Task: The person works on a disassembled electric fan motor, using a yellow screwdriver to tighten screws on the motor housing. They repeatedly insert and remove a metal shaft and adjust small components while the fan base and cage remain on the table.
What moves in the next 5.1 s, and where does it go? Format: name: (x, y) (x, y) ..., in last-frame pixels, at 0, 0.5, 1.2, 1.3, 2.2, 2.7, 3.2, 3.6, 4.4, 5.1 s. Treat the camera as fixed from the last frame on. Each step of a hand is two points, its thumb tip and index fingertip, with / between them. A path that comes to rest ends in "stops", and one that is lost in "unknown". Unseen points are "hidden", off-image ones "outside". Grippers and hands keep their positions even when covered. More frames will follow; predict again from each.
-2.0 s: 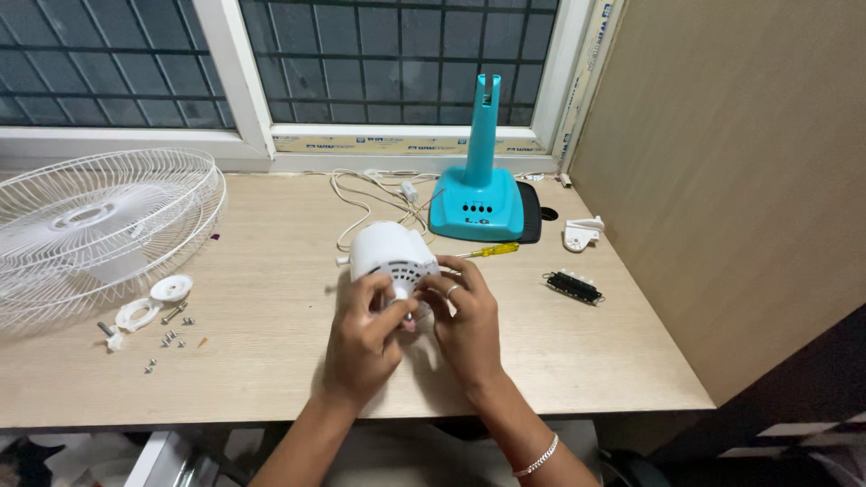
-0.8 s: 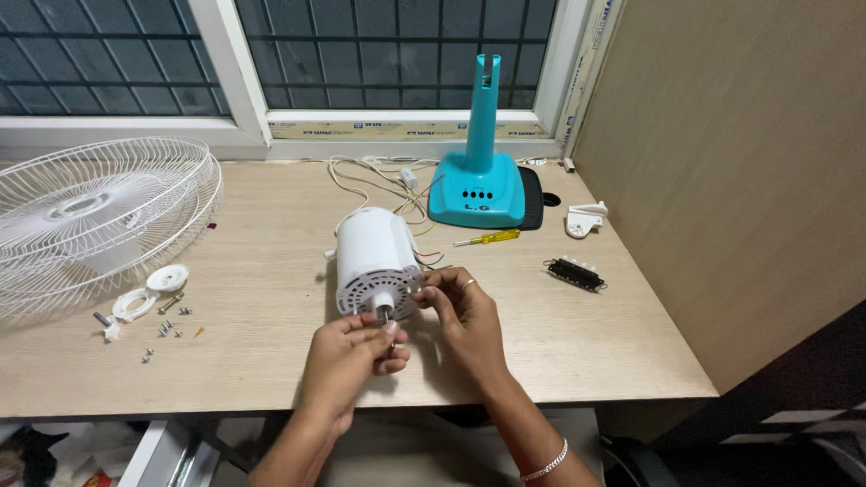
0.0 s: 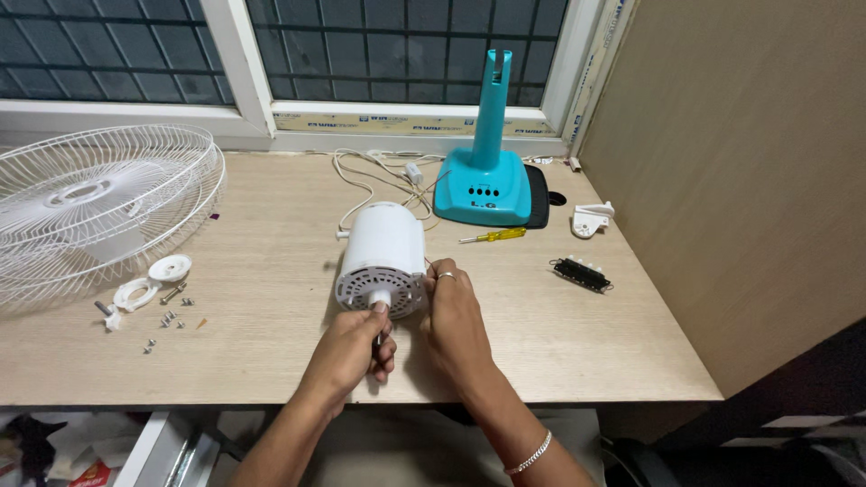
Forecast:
white fan motor housing: (383, 264) (385, 263) (378, 264) (378, 264) (382, 267) (381, 257) (388, 259) (404, 226) (413, 216) (419, 203)
left hand: (380, 303)/(386, 337) (379, 299)/(383, 335) (379, 281)/(376, 315) (381, 282)/(375, 318) (371, 275)/(386, 319) (379, 275)/(394, 311) (394, 245)/(367, 265) (403, 198)/(394, 200) (406, 188)/(404, 195) (406, 189)/(411, 190)
right hand: (441, 303)/(432, 276) (418, 291)/(438, 264) (434, 257)/(427, 262) (432, 254)/(427, 260) (432, 267)/(436, 247) (425, 245)/(428, 233) (437, 230)/(441, 221) (441, 212)/(448, 216) (466, 207)/(469, 209) (467, 199)/(463, 198)

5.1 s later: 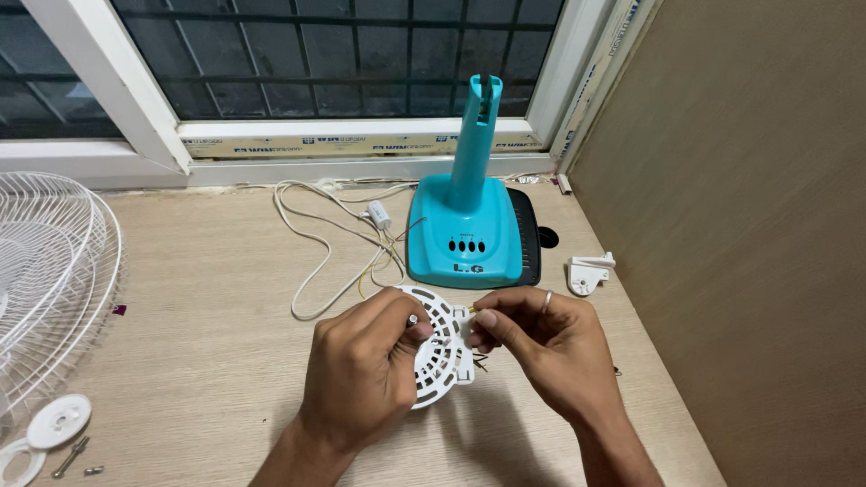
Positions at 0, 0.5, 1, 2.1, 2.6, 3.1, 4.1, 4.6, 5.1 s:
white fan motor housing: (428, 349) (433, 352) (433, 350) (432, 363) (419, 370) (416, 380) (422, 408) (416, 385) (407, 375)
small metal screw: hidden hidden hidden hidden hidden (476, 324) (473, 348) (471, 354) (457, 358)
left hand: (409, 325)/(416, 329) (401, 332)/(425, 330) (407, 328)/(419, 335) (392, 365)/(422, 358) (406, 361)/(421, 360) (430, 376)/(427, 372) (441, 383)/(438, 366) (417, 348)/(426, 347) (396, 367)/(415, 355)
right hand: (487, 315)/(480, 307) (485, 328)/(478, 318) (479, 333)/(472, 323) (480, 338)/(470, 326) (472, 338)/(464, 329) (490, 326)/(488, 316) (476, 352)/(476, 343) (478, 356)/(482, 346) (468, 366)/(470, 353)

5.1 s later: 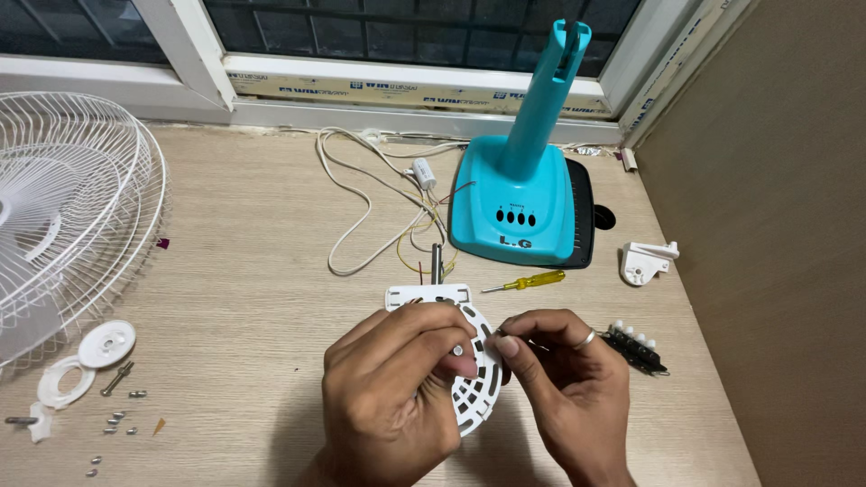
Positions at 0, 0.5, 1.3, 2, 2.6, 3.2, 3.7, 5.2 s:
yellow screwdriver: (530, 281) (530, 281) (530, 281) (530, 281) (530, 281) (530, 281) (530, 281) (639, 289)
left hand: (436, 347)/(460, 337) (438, 346)/(457, 339) (454, 357)/(481, 341) (476, 361)/(486, 361) (478, 372)/(493, 376) (496, 368)/(502, 369) (462, 363)/(493, 351) (449, 313)/(463, 320)
right hand: (506, 345)/(509, 331) (506, 346)/(502, 327) (499, 350)/(493, 346) (510, 355)/(502, 353) (512, 371)/(501, 352) (518, 384)/(512, 360) (511, 378)/(499, 345) (617, 300)/(622, 288)

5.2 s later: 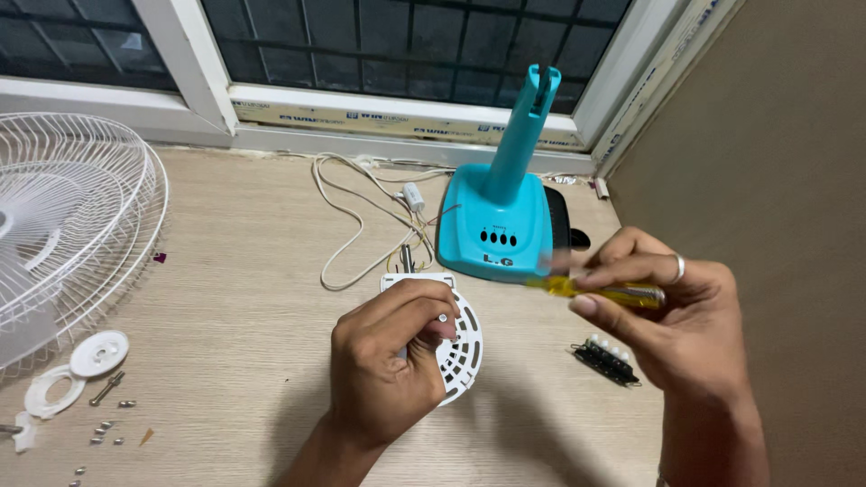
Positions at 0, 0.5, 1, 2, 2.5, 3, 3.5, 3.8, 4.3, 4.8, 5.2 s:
white fan motor housing: (433, 341) (437, 346) (436, 350) (442, 354) (445, 355) (446, 360) (439, 369) (446, 374) (447, 373) (455, 371) (463, 372)
yellow screwdriver: (595, 291) (517, 319) (504, 319) (510, 336) (520, 331) (535, 328) (489, 318) (491, 296) (501, 297) (515, 287) (519, 284)
left hand: (434, 314)/(447, 319) (434, 318)/(450, 318) (435, 323)/(454, 322) (436, 327)/(460, 325) (436, 329)/(458, 328) (432, 328)/(458, 326) (439, 331)/(454, 335) (456, 334)/(466, 333) (463, 333)/(476, 334) (504, 355)/(477, 287) (485, 340)/(478, 315)
right hand: (576, 299)/(579, 288) (503, 341)/(529, 278) (493, 337)/(511, 281) (511, 339)/(516, 296) (516, 340)/(537, 296) (535, 337)/(561, 294) (457, 361)/(456, 327) (447, 352)/(443, 335) (453, 343)/(451, 333) (462, 331)/(460, 313) (467, 326)/(466, 308)

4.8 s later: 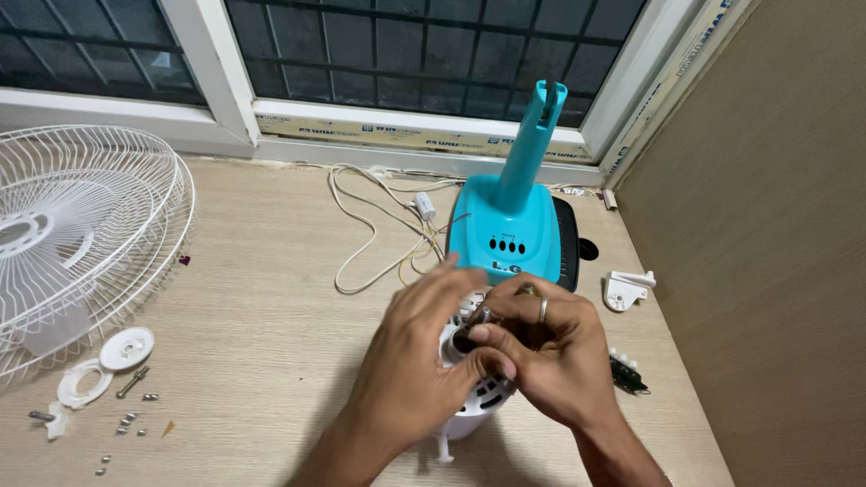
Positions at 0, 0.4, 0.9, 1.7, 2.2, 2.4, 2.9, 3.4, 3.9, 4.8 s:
yellow screwdriver: (526, 292) (530, 289) (545, 318) (561, 318) (573, 292) (537, 358) (523, 366) (527, 332) (522, 344) (524, 356)
left hand: (516, 356)/(490, 290) (497, 342)/(491, 318) (482, 337)/(482, 343) (464, 328)/(467, 335) (458, 341)/(465, 350) (460, 341)/(467, 354) (459, 340)/(462, 351) (459, 343)/(465, 356) (456, 359)/(465, 369) (462, 351)/(469, 361)
right hand: (475, 333)/(473, 315) (480, 328)/(479, 311) (515, 332)/(498, 270) (547, 328)/(566, 282) (555, 303)/(541, 270) (501, 372)/(497, 362) (495, 385)/(503, 350) (511, 348)/(499, 338) (503, 367)/(500, 362) (498, 376)/(503, 367)

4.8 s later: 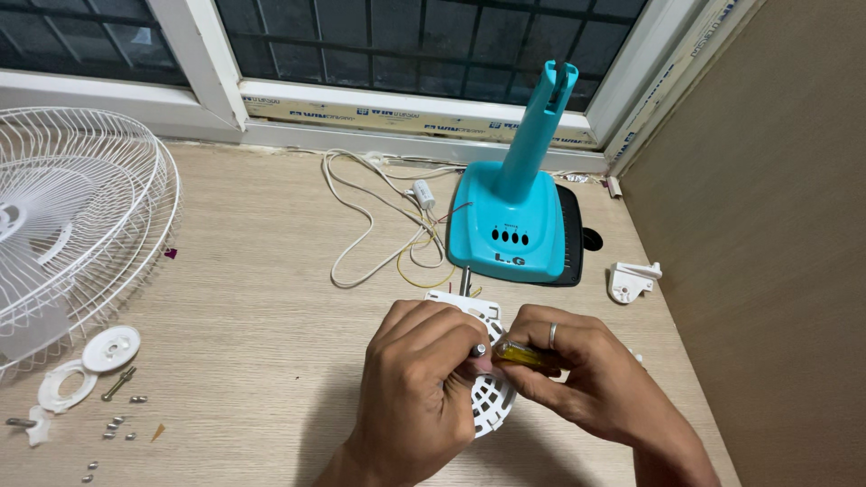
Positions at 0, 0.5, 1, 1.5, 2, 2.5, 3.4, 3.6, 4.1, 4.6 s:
yellow screwdriver: (528, 356) (524, 353) (523, 346) (526, 359) (526, 357) (554, 329) (566, 340) (555, 343) (564, 344) (559, 349)
right hand: (501, 376)/(506, 367) (496, 374)/(499, 371) (499, 373)/(496, 366) (498, 379)/(496, 371) (494, 376)/(496, 372) (528, 351)/(525, 332) (562, 347)/(570, 306) (543, 356)/(554, 312) (557, 355)/(565, 313) (544, 362)/(555, 315)

